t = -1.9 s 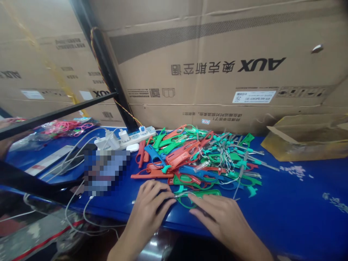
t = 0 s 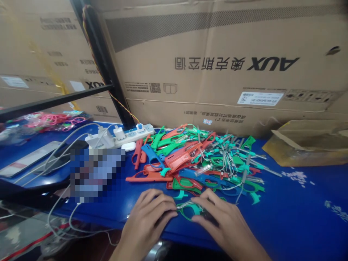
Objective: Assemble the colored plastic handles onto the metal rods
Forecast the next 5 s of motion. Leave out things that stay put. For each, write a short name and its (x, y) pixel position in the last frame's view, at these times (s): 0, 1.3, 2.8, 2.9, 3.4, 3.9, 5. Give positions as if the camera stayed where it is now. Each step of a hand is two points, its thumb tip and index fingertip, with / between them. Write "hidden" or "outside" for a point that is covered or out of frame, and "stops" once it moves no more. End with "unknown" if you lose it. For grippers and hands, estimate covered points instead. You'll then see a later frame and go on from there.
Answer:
green handle half with metal rod: (185, 207) (190, 206) (194, 209) (194, 209) (192, 206) stops
clear lighter fuel tank: (203, 170) hidden hidden hidden hidden (204, 169) (201, 202)
dark-handled screwdriver: hidden hidden hidden hidden (234, 210) (225, 208) outside
left hand: (175, 210)/(177, 212) (186, 217)/(191, 206) (190, 204)/(189, 206) (191, 206)/(190, 207) (186, 201)/(188, 196) (204, 173)/(203, 173) (204, 207)/(209, 204)
right hand: (194, 217)/(190, 204) (194, 217)/(194, 207) (195, 222)/(202, 211) (196, 223)/(201, 211) (219, 196)/(216, 193) (213, 198)/(209, 199) (299, 182)/(297, 185)

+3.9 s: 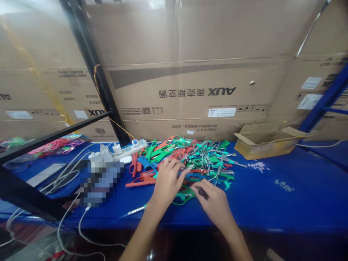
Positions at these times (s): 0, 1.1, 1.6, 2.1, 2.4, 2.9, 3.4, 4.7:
clear lighter fuel tank: (188, 169) (186, 193) (185, 192) (183, 191) (180, 177) (180, 163) (183, 167) (184, 170)
dark-handled screwdriver: (203, 194) (297, 197) (296, 196) (262, 181) (241, 172) (205, 157) (202, 162) (202, 166)
small white plastic piece: hidden hidden (260, 170) (227, 163) (200, 158) (191, 158) (187, 162) (186, 167)
left hand: (186, 170)/(186, 171) (186, 193)/(189, 191) (185, 193)/(187, 190) (183, 191)/(187, 189) (179, 176)/(183, 175) (179, 162)/(182, 161) (180, 167)/(185, 166) (181, 167)/(187, 167)
right hand: (193, 187)/(192, 191) (257, 170)/(259, 173) (262, 169)/(264, 172) unknown

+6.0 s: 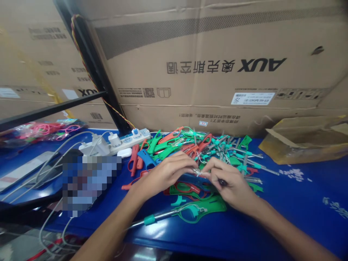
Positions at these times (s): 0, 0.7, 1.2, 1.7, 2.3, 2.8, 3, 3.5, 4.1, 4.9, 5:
green handle half with metal rod: (184, 211) (184, 211) (184, 211) (190, 213) (189, 215) (191, 214) (191, 217) (191, 222) (192, 221) stops
clear lighter fuel tank: (195, 172) (176, 147) (213, 193) (233, 208) (209, 212) (211, 212) (210, 213) (210, 212) (211, 215) stops
dark-handled screwdriver: (223, 183) (230, 208) (237, 237) (256, 231) (231, 226) (229, 227) (228, 228) (232, 227) (238, 231) stops
left hand: (194, 171)/(201, 171) (176, 153)/(180, 150) (207, 197)/(215, 186) (189, 198)/(191, 193) (190, 206)/(194, 203) (189, 201)/(191, 207) (190, 204)/(193, 209) (191, 206)/(195, 208) (192, 213)/(195, 215) (193, 216)/(197, 218) (193, 217)/(198, 219)

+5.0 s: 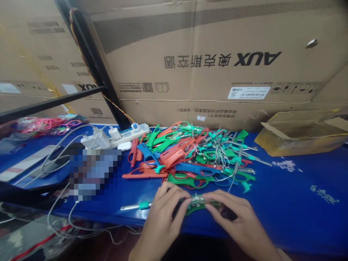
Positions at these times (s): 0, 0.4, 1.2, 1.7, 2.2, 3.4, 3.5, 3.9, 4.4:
clear lighter fuel tank: (204, 201) (204, 201) (202, 202) (201, 204) (201, 206) (204, 194) (202, 196) (200, 201) (196, 201)
dark-handled screwdriver: (228, 213) (228, 214) (228, 215) (227, 216) (226, 216) (221, 206) (220, 207) (220, 209) (218, 208)
left hand: (188, 201)/(192, 204) (187, 201)/(192, 203) (187, 202)/(192, 206) (187, 203)/(192, 208) (185, 202)/(190, 208) (186, 205)/(184, 188) (186, 211)/(183, 191) (185, 212)/(185, 197) (185, 209)/(183, 196)
right hand: (207, 206)/(199, 199) (208, 206)/(200, 200) (207, 208)/(197, 199) (206, 209)/(195, 202) (204, 211)/(195, 202) (207, 197)/(198, 189) (206, 199)/(197, 192) (204, 202)/(195, 199) (204, 203)/(195, 200)

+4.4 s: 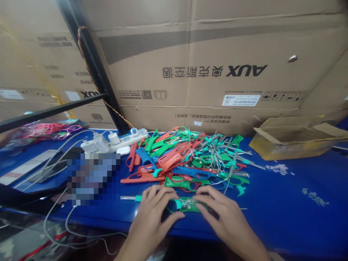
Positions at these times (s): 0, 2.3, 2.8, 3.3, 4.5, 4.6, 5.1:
green handle half with metal rod: (178, 204) (187, 240) (187, 240) (187, 240) (165, 203) (165, 202) (166, 207)
green plastic handle cover: hidden (198, 186) (191, 177) (187, 212) (188, 207) (188, 206) (188, 210)
clear lighter fuel tank: (191, 204) (203, 215) (203, 215) (203, 215) hidden hidden hidden
dark-handled screwdriver: (213, 211) hidden hidden outside (217, 220) stops
left hand: (182, 212)/(180, 199) (197, 195)/(197, 191) (193, 177)/(194, 183) (167, 212)/(171, 215) (162, 203)/(167, 198) (162, 203)/(168, 197) (162, 208)/(171, 198)

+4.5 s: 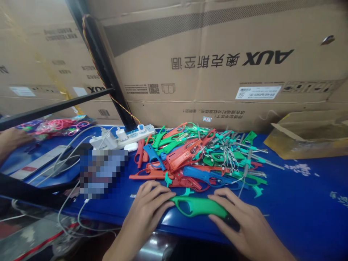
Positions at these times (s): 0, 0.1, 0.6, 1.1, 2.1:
green handle half with metal rod: (179, 204) (180, 203) (181, 208) (182, 210) (182, 221)
right hand: (213, 215)/(206, 200) (214, 215)/(207, 201) (214, 217)/(204, 200) (212, 217)/(205, 204) (211, 243)/(213, 202)

